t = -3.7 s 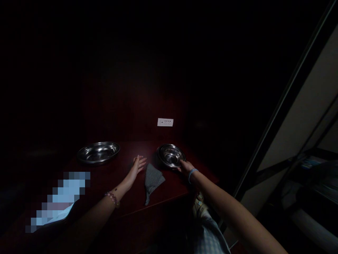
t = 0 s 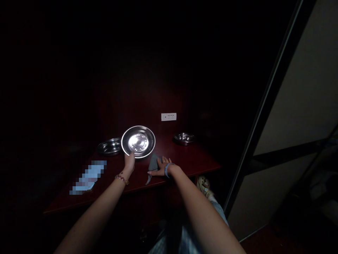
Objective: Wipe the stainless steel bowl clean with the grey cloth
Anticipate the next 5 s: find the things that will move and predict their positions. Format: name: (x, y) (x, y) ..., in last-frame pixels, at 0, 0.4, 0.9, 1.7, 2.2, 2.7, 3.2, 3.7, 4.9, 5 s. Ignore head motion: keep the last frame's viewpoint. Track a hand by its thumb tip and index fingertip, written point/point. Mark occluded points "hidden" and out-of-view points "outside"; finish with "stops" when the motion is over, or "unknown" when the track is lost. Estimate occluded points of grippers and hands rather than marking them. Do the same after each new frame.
stainless steel bowl: (138, 142) (143, 144) (148, 147) (152, 150) stops
grey cloth: (154, 165) (152, 166) (172, 148) (154, 158) (148, 158) (149, 161) (160, 152) (159, 156) (151, 157) (150, 159)
left hand: (135, 149)/(135, 143) (135, 148)/(133, 142) (139, 147)/(140, 145) (142, 147)/(144, 146) (146, 149)/(143, 144) (146, 153)/(142, 143) (145, 152)/(145, 144) (150, 153)/(144, 143) (146, 154)/(142, 147) (146, 154)/(142, 146)
right hand: (148, 174)/(158, 158) (150, 177)/(150, 163) (174, 143)/(172, 141) (161, 164)/(154, 160) (144, 175)/(145, 157) (151, 166)/(146, 160) (161, 161)/(161, 155) (152, 169)/(154, 159) (146, 171)/(147, 157) (146, 169)/(149, 159)

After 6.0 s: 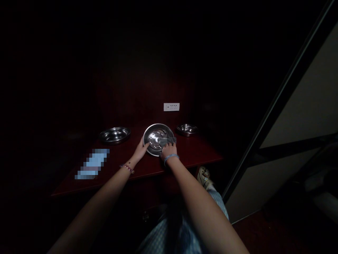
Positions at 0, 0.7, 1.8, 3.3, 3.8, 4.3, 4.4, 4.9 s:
grey cloth: (166, 142) (155, 147) (163, 149) stops
left hand: (149, 142)/(148, 134) (153, 145)/(153, 138) (151, 145)/(152, 140) stops
right hand: (161, 152)/(163, 146) (148, 160)/(152, 147) (165, 148)/(166, 148) (166, 145)/(167, 144) stops

